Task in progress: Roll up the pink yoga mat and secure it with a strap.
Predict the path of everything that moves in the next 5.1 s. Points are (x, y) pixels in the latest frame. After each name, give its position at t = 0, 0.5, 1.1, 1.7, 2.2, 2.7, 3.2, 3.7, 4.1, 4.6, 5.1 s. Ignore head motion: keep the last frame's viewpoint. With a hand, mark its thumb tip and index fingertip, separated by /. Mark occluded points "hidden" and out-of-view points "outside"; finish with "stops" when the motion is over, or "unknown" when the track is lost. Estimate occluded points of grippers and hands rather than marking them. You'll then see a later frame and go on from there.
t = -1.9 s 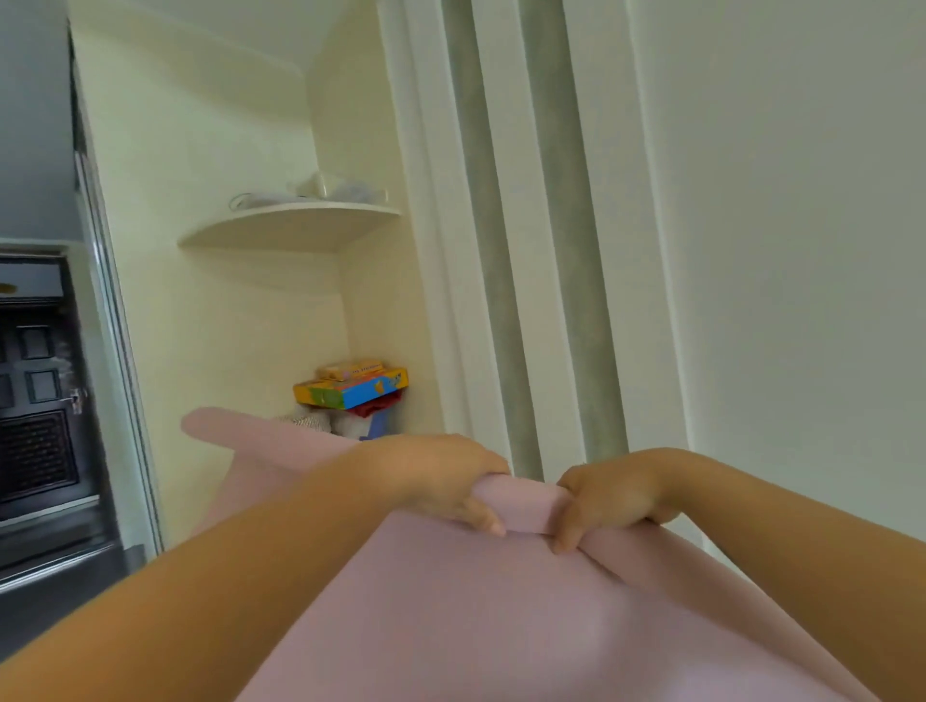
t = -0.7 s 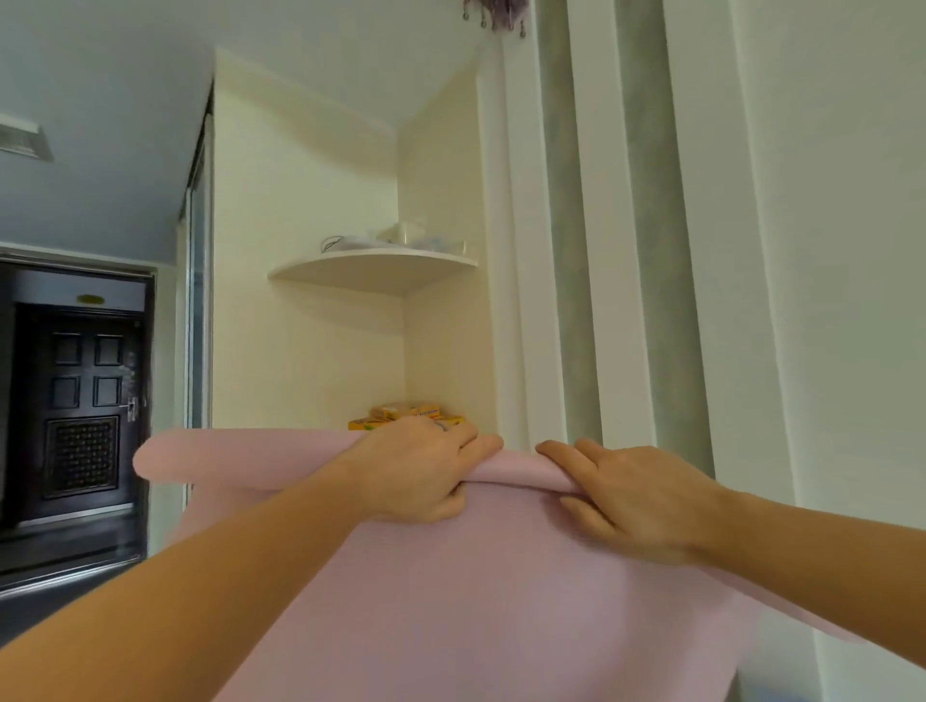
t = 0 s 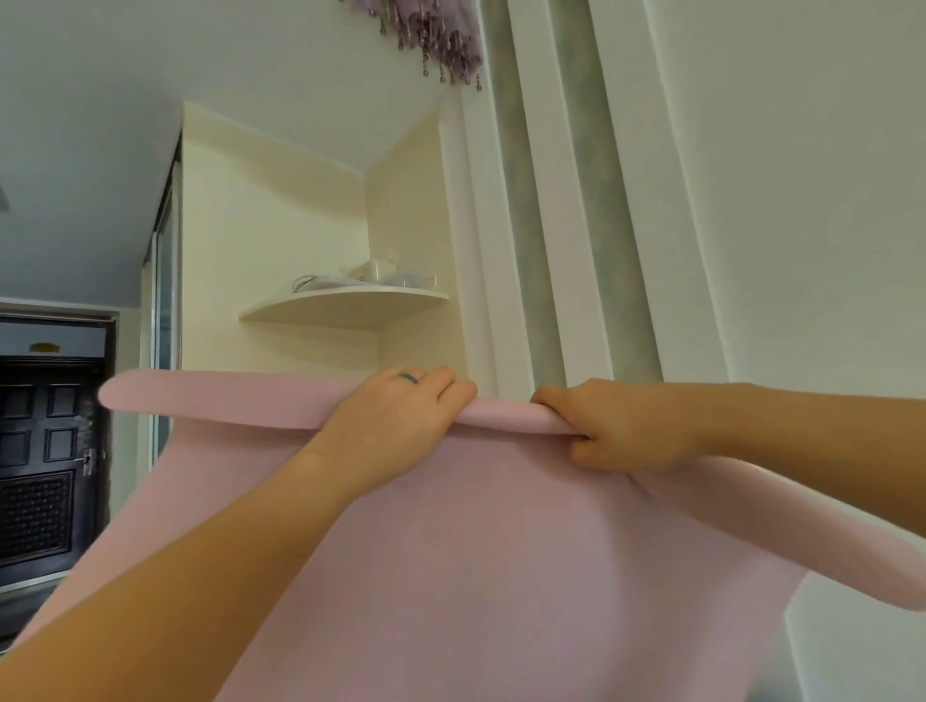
pink yoga mat: (485, 514) (469, 490) (452, 503) (437, 477) (441, 454) (437, 473) (407, 434) (402, 425) (411, 451) (412, 465) (417, 466)
left hand: (424, 400)/(449, 393) (436, 404)/(453, 380) (424, 418)/(442, 385) (384, 379)/(419, 365) (451, 377)/(439, 359) (459, 399)/(484, 377) (399, 315)/(423, 305) (374, 323)/(407, 301) (402, 371)/(417, 361) (401, 380)/(419, 370) (410, 375)/(437, 356)
right hand: (566, 444)/(544, 430) (522, 428)/(528, 403) (576, 435)/(541, 413) (587, 402)/(530, 354) (541, 396)/(502, 352) (543, 411)/(497, 375) (482, 352)/(473, 309) (475, 340)/(463, 318) (487, 393)/(489, 368) (470, 393)/(459, 364) (447, 420)/(475, 386)

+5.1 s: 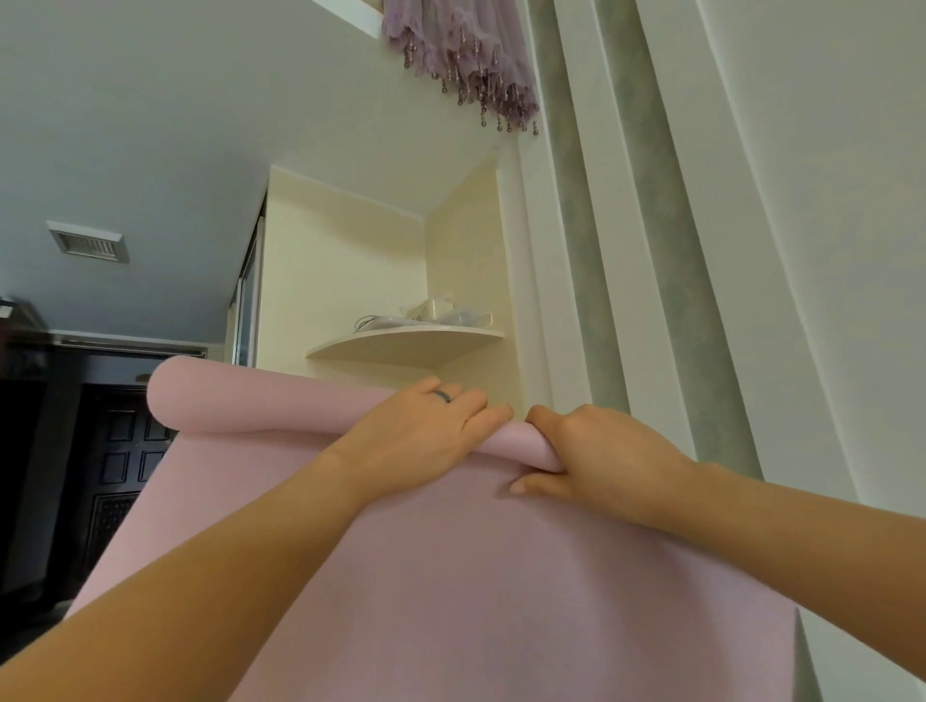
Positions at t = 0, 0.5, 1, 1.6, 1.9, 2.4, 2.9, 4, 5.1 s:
pink yoga mat: (470, 528) (474, 586) (351, 593) (366, 554) (368, 587) (356, 577) (328, 622) (349, 653) (348, 672)
left hand: (464, 426)/(494, 406) (480, 512)/(469, 530) (456, 520)/(482, 501) (459, 481)/(467, 470) (462, 500)/(479, 497) (447, 505)/(454, 485) (438, 507)/(440, 508) (450, 543)/(448, 544) (437, 588)/(423, 561)
right hand: (504, 478)/(534, 440) (537, 503)/(541, 488) (518, 551)/(472, 481) (477, 496)/(450, 454) (487, 555)/(458, 505) (470, 560)/(443, 503) (474, 581)/(441, 507) (493, 638)/(456, 560) (487, 679)/(450, 554)

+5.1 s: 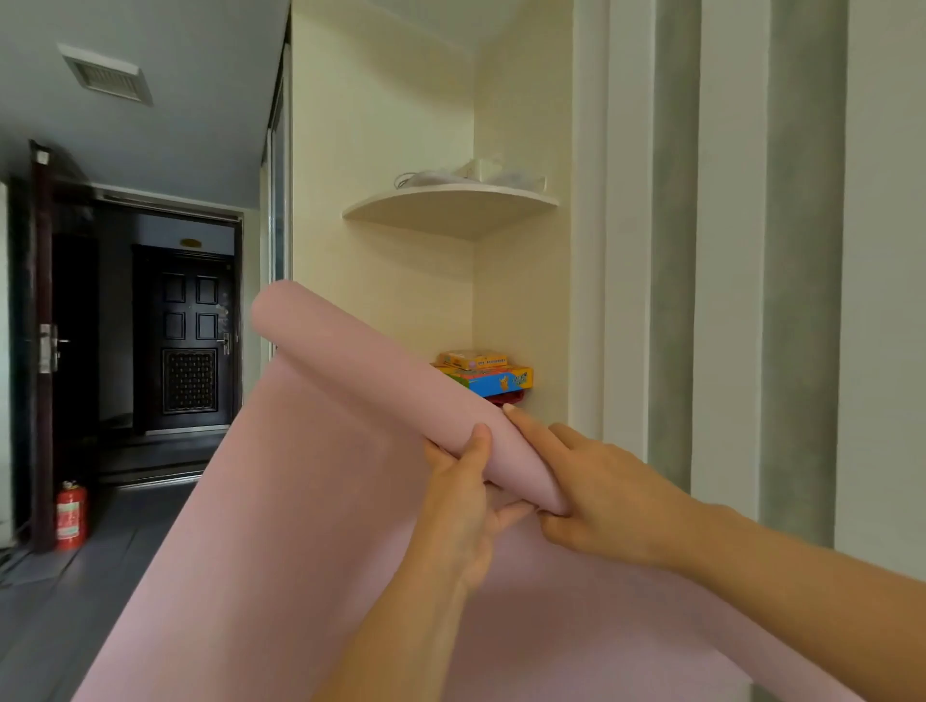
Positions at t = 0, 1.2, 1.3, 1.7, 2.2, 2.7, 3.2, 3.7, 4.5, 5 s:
pink yoga mat: (398, 485) (380, 510) (389, 504) (393, 501) (393, 509) (404, 507) (366, 533) (372, 495) (362, 492) (351, 531)
left hand: (485, 425)/(470, 402) (440, 435)/(453, 429) (444, 430)/(461, 426) (455, 431)/(490, 433) (472, 451)/(474, 435) (492, 453)/(467, 438) (497, 489)/(465, 453) (486, 476)/(456, 449) (474, 463)/(466, 432) (484, 495)/(456, 460)
right hand: (531, 505)/(501, 394) (502, 548)/(479, 419) (509, 545)/(474, 442) (519, 530)/(476, 442) (503, 545)/(464, 438) (498, 530)/(484, 462) (493, 566)/(470, 432) (483, 516)/(469, 425) (482, 525)/(455, 421) (462, 557)/(466, 438)

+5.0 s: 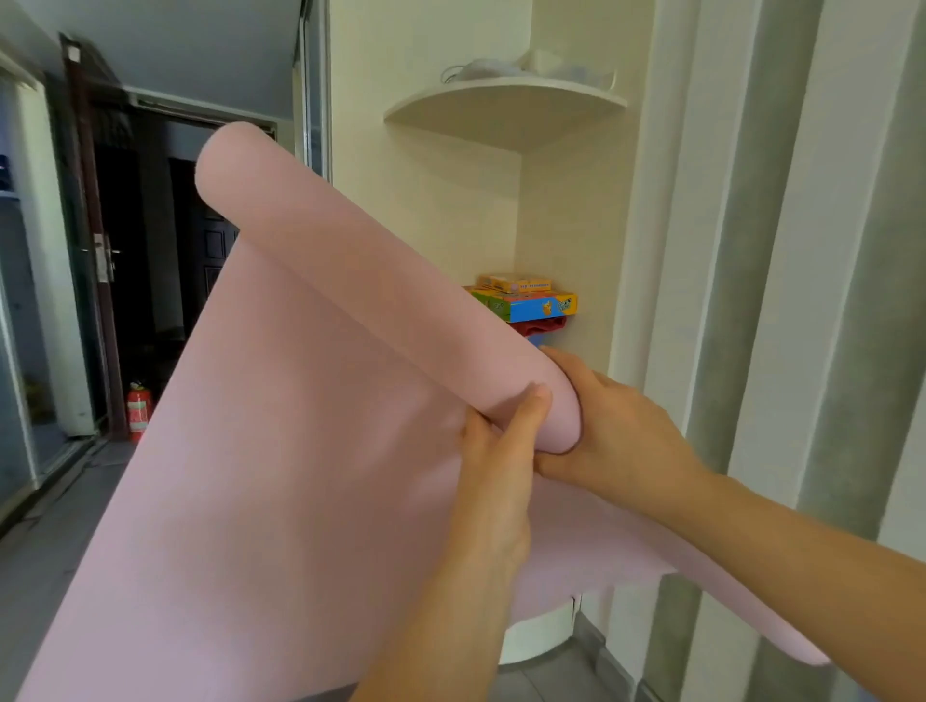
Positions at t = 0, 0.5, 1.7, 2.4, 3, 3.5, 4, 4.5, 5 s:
pink yoga mat: (412, 420) (436, 423) (413, 425) (413, 425) (444, 464) (489, 424) (476, 435) (482, 442) (457, 448)
left hand: (554, 390)/(517, 362) (540, 409)/(534, 379) (513, 413)/(501, 398) (501, 419)/(500, 400) (515, 460)/(501, 447) (568, 460)/(557, 433) (535, 453)/(527, 441) (553, 469)/(554, 448) (512, 486)/(509, 451)
right hand: (520, 453)/(530, 340) (546, 452)/(517, 392) (522, 471)/(510, 394) (543, 477)/(518, 423) (512, 529)/(555, 461) (566, 475)/(538, 443) (528, 486)/(561, 420) (559, 487)/(529, 444) (517, 508)/(549, 429)

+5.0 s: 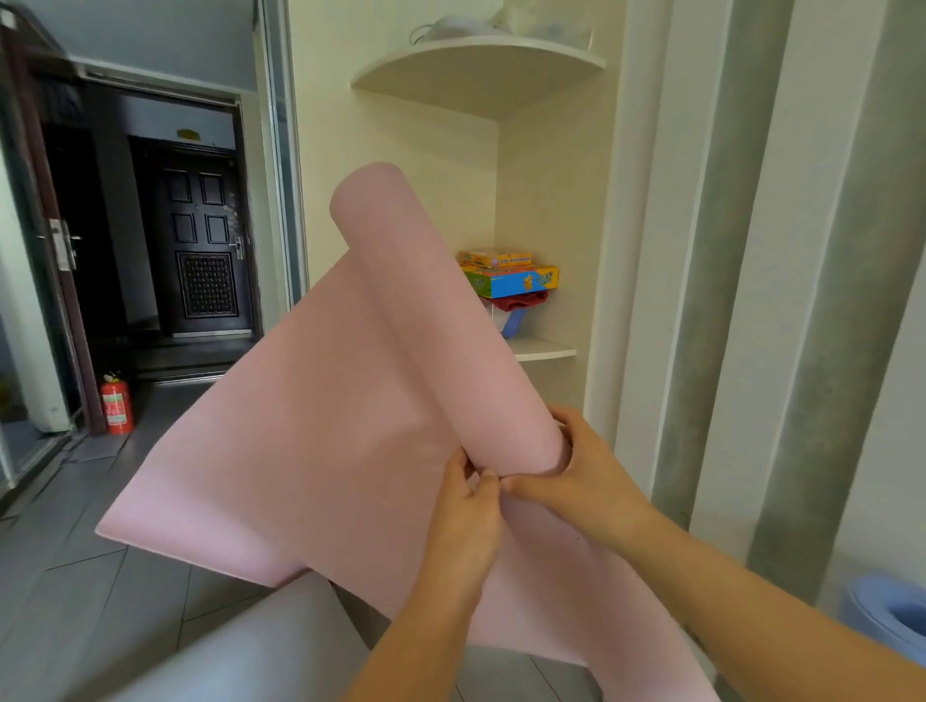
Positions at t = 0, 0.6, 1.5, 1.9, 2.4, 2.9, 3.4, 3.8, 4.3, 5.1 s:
pink yoga mat: (434, 427) (447, 409) (457, 421) (488, 444) (517, 494) (505, 442) (532, 410) (543, 417) (550, 418) (503, 384)
left hand: (492, 463)/(488, 428) (508, 447)/(510, 406) (525, 470)/(503, 429) (555, 528)/(537, 487) (541, 589)/(522, 504) (550, 476)/(536, 442) (553, 430)/(545, 417) (584, 427)/(569, 407) (564, 393)/(555, 381) (538, 387)/(521, 376)
right hand: (497, 485)/(528, 404) (561, 442)/(517, 428) (513, 500)/(552, 436) (584, 504)/(555, 449) (565, 577)/(577, 518) (571, 529)/(571, 467) (578, 484)/(569, 423) (556, 474)/(602, 404) (604, 451)/(567, 398) (508, 440)/(517, 379)

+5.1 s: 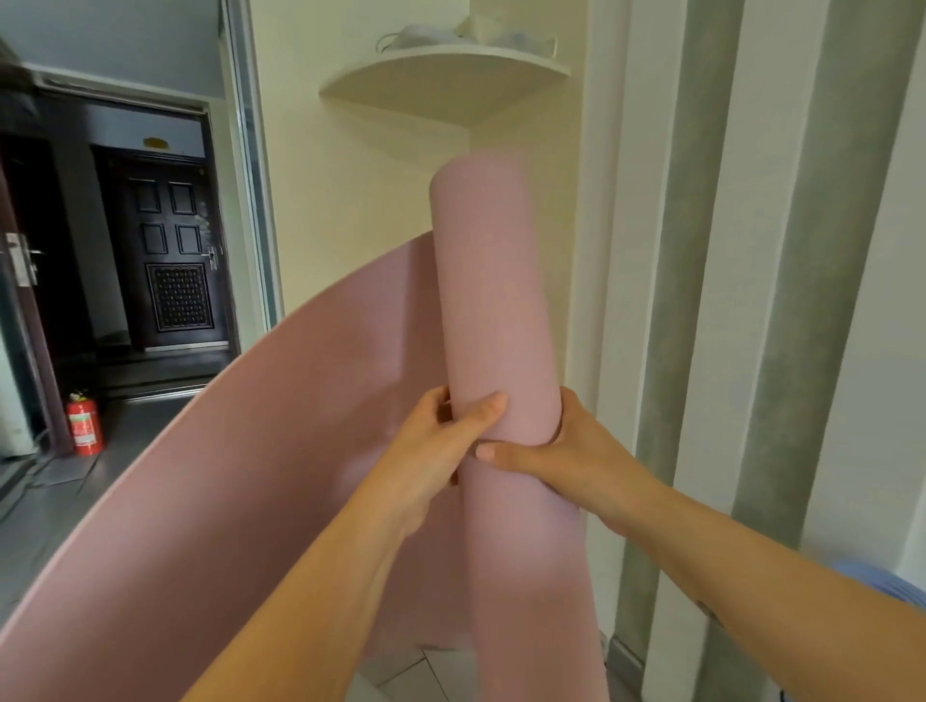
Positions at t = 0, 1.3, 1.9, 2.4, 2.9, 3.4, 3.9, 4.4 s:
pink yoga mat: (470, 391) (372, 368) (344, 328) (341, 402) (394, 385) (416, 413) (413, 444) (414, 411)
left hand: (503, 393)/(489, 382) (411, 364)/(417, 335) (376, 315)/(388, 292) (394, 352)/(381, 344) (373, 345)/(377, 340) (380, 368)/(442, 355) (418, 410)/(418, 404) (447, 436)/(433, 406)
right hand: (475, 448)/(484, 385) (428, 407)/(447, 292) (461, 370)/(449, 258) (446, 395)/(434, 316) (460, 394)/(473, 359) (503, 402)/(474, 356) (442, 464)/(491, 364) (488, 447)/(471, 393)

